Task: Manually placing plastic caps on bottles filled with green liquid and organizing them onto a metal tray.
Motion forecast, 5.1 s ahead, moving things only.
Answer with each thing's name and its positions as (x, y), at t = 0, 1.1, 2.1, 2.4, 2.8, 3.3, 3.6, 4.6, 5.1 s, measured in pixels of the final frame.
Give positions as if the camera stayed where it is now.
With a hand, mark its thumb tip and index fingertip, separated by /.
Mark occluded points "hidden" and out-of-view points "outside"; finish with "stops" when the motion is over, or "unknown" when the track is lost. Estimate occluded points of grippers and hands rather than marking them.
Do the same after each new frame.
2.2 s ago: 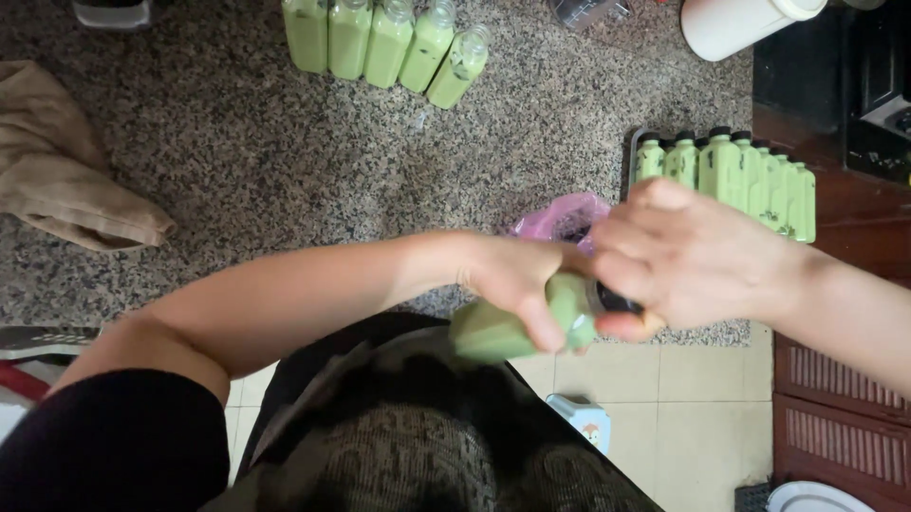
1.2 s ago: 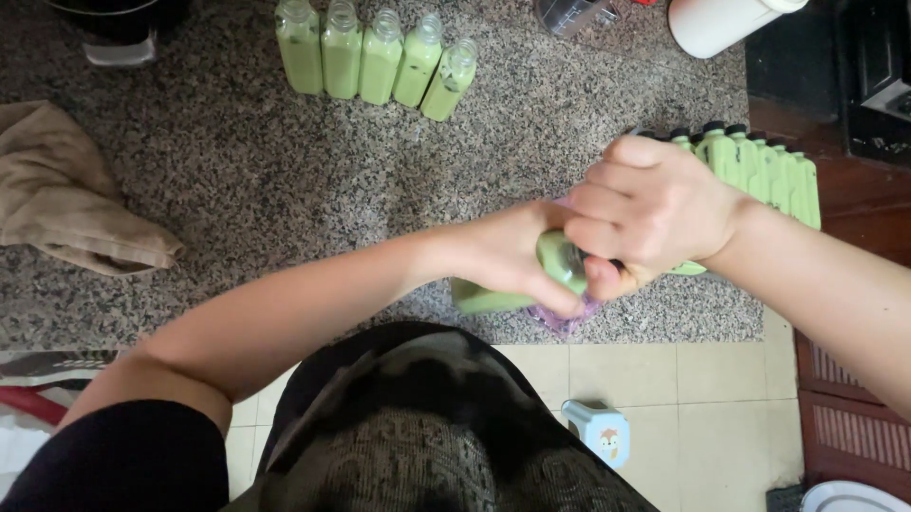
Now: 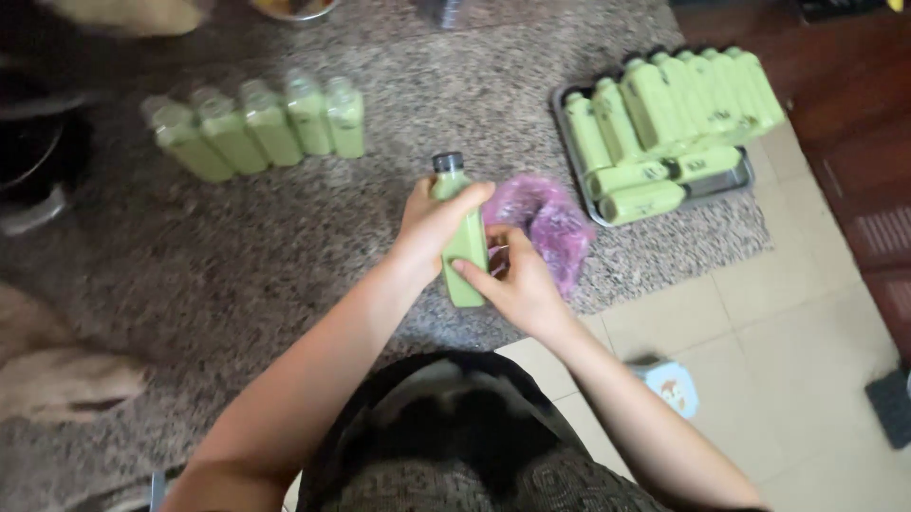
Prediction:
bottle of green liquid: (460, 235) (680, 184) (706, 173) stops
bottle of green liquid: (189, 142) (189, 142) (189, 142) (189, 142) (189, 142) (189, 142) (189, 142) (175, 112) (186, 167)
black plastic bottle cap: (447, 162) (729, 172) (739, 165) stops
black plastic bottle cap: hidden hidden hidden hidden (517, 259) (432, 257) (361, 266) (324, 207) (314, 220)
left hand: (498, 188)/(467, 186) (598, 232)/(577, 219) (503, 222)/(477, 211) (490, 233)/(472, 217) (445, 256)/(436, 244) (425, 258)/(428, 249) (347, 259)/(368, 266) (209, 143)/(130, 87) (213, 179)/(176, 141)
right hand: (457, 267)/(485, 237) (676, 178)/(669, 199) (565, 246)/(561, 239) (515, 262)/(514, 260) (508, 270)/(515, 258) (422, 278)/(426, 237) (337, 283)/(347, 251) (311, 216)/(315, 203) (297, 224)/(302, 242)

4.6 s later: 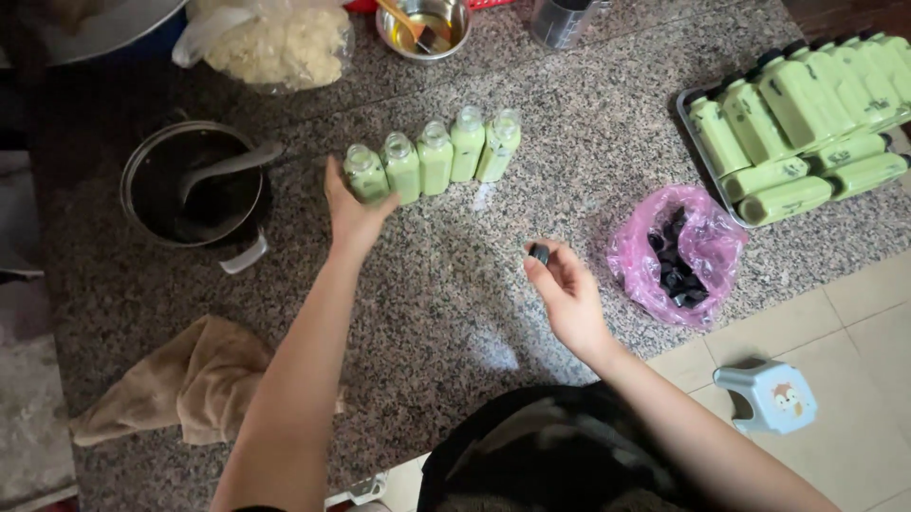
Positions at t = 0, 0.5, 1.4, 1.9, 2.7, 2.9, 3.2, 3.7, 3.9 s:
bottle of green liquid: (366, 175) (387, 223) (578, 295) (614, 322) (652, 301) (648, 340) (660, 326) (622, 223) (633, 219)
black plastic bottle cap: (538, 255) (533, 266) (650, 294) (673, 314) (706, 293) (752, 315) (761, 305) hidden hidden
left hand: (399, 200)/(332, 159) (417, 234)/(376, 202) (604, 318)/(590, 257) (625, 345)/(622, 294) (670, 326)/(662, 273) (672, 365)/(682, 316) (682, 347)/(694, 302) (642, 242)/(617, 192) (645, 242)/(628, 193)
right hand: (528, 264)/(527, 251) (516, 272)/(522, 288) (627, 298)/(615, 257) (682, 303)/(632, 268) (656, 259)/(750, 284) (720, 333)/(654, 260) (690, 291)/(699, 271) (638, 182)/(673, 202) (632, 177)/(667, 196)

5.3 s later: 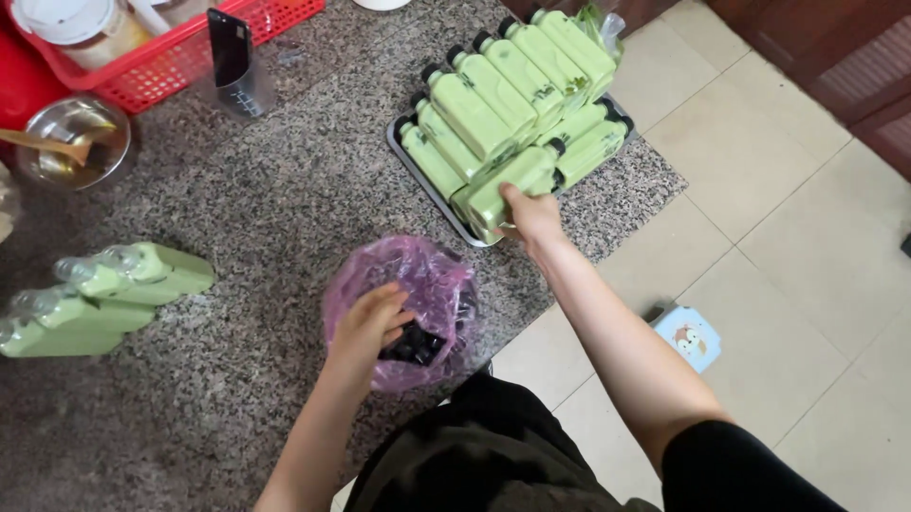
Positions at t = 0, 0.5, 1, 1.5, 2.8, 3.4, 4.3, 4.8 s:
bottle of green liquid: (510, 189) (503, 174) (505, 170) (514, 158) stops
bottle of green liquid: (60, 337) (60, 337) (60, 337) (60, 337) (60, 337) (60, 337) (60, 337) (69, 298)
black plastic bottle cap: (555, 146) (545, 141) (549, 140) (554, 128) stops
black plastic bottle cap: hidden hidden hidden hidden hidden (412, 288) (166, 417) (176, 402)
left hand: (397, 304)/(394, 286) (376, 314)/(384, 301) (382, 319)/(382, 308) (371, 317)/(370, 305) (330, 386)/(322, 343) (288, 366)/(301, 354) (146, 389)/(185, 369) (127, 301)/(52, 280)
right hand: (502, 183)/(512, 200) (500, 170)/(503, 190) (506, 162)/(516, 177) (413, 306)/(400, 304) (450, 305)/(444, 296) (412, 299)/(410, 283) (168, 435)/(151, 409) (201, 369)/(219, 370)

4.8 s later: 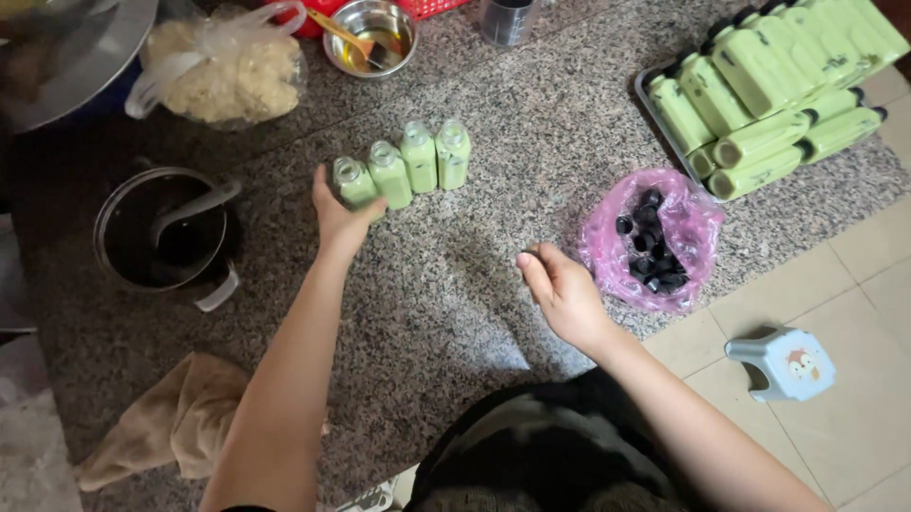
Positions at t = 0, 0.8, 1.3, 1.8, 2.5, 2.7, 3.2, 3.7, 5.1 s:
bottle of green liquid: (354, 185) (456, 276) (554, 303) (578, 327) (617, 303) (600, 348) (620, 253) (623, 331) (696, 236)
black plastic bottle cap: (516, 285) (523, 270) (582, 303) (604, 308) hidden hidden hidden (691, 304) (719, 159)
left hand: (388, 200)/(320, 169) (490, 287)/(459, 249) (582, 327)/(565, 271) (606, 355)/(591, 292) (648, 336)/(614, 276) (632, 381)/(649, 321) (648, 276)/(613, 222) (657, 356)/(675, 307) (774, 196)/(678, 177)
right hand: (519, 261)/(516, 268) (511, 288)/(513, 248) (579, 314)/(570, 276) (617, 326)/(595, 271) (637, 264)/(663, 259) (639, 321)/(664, 299) (615, 215)/(666, 226) (670, 314)/(667, 274) (672, 260)/(685, 239)

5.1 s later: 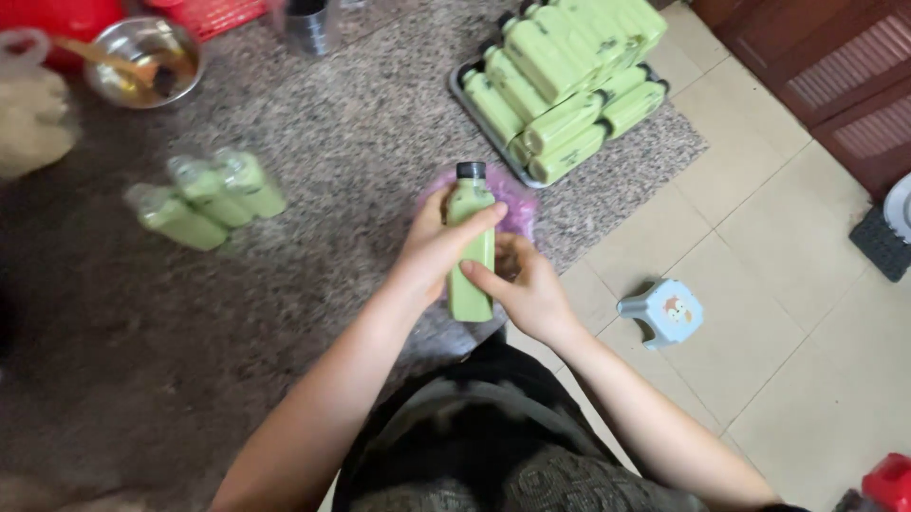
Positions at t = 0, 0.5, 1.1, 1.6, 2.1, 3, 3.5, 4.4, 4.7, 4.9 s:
bottle of green liquid: (471, 245) (649, 125) (625, 87) (619, 92) (642, 77) stops
bottle of green liquid: (179, 219) (179, 219) (179, 219) (179, 219) (179, 219) (179, 219) (170, 200) (267, 314) (280, 329) (284, 332)
black plastic bottle cap: (471, 171) (693, 83) (670, 58) (662, 67) (673, 61) (673, 61) (673, 61) hidden hidden hidden
black plastic bottle cap: hidden hidden hidden hidden hidden (442, 234) (339, 256) (304, 276) (258, 315) (248, 327)
left hand: (515, 204)/(463, 185) (560, 192)/(539, 186) (555, 154)/(523, 149) (557, 158)/(525, 141) (441, 206)/(442, 190) (263, 285)/(248, 270) (213, 204)/(155, 183) (317, 319)/(272, 277) (336, 351)/(295, 291) (333, 355)/(299, 294)
right hand: (459, 269)/(483, 244) (651, 119)/(647, 142) (612, 80)/(616, 101) (612, 80)/(642, 89) (543, 159)/(542, 148) (423, 244)/(446, 224) (324, 273)/(332, 237) (308, 284)/(293, 244) (260, 339)/(235, 294) (257, 342)/(216, 307)

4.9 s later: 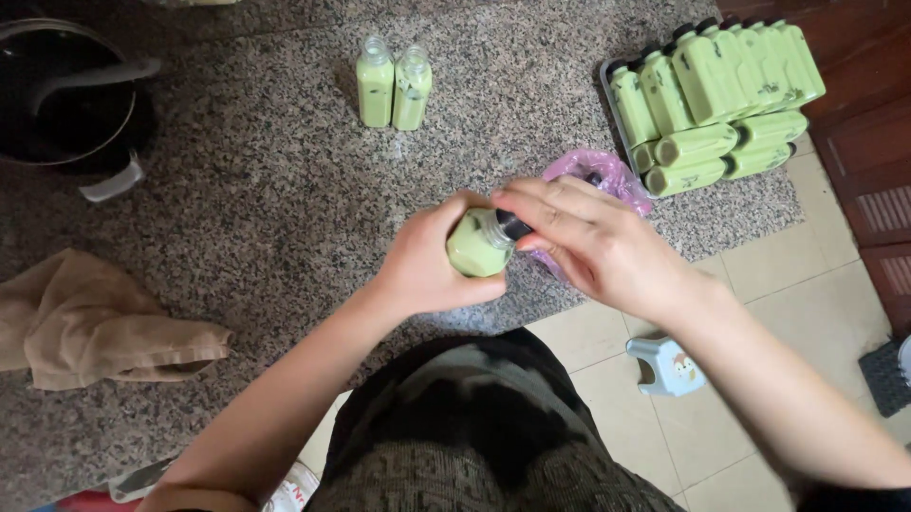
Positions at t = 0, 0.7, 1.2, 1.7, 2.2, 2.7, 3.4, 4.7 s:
bottle of green liquid: (478, 243) (473, 252) (481, 232) (486, 222) (486, 233) (476, 263) (477, 219) (463, 309)
black plastic bottle cap: (514, 223) (501, 229) (500, 204) (519, 202) (520, 216) (522, 237) (507, 201) hidden
left hand: (505, 278)/(493, 215) (493, 286)/(495, 226) (514, 260)/(508, 199) (502, 259)/(490, 192) (505, 277)/(506, 209) (498, 300)/(514, 244) (508, 233)/(466, 181) (490, 316)/(534, 278)
right hand: (514, 239)/(493, 197) (507, 266)/(484, 202) (501, 233)/(480, 179) (512, 254)/(489, 152) (556, 231)/(502, 200) (542, 254)/(505, 228) (505, 229)/(498, 178) (511, 257)/(505, 218)

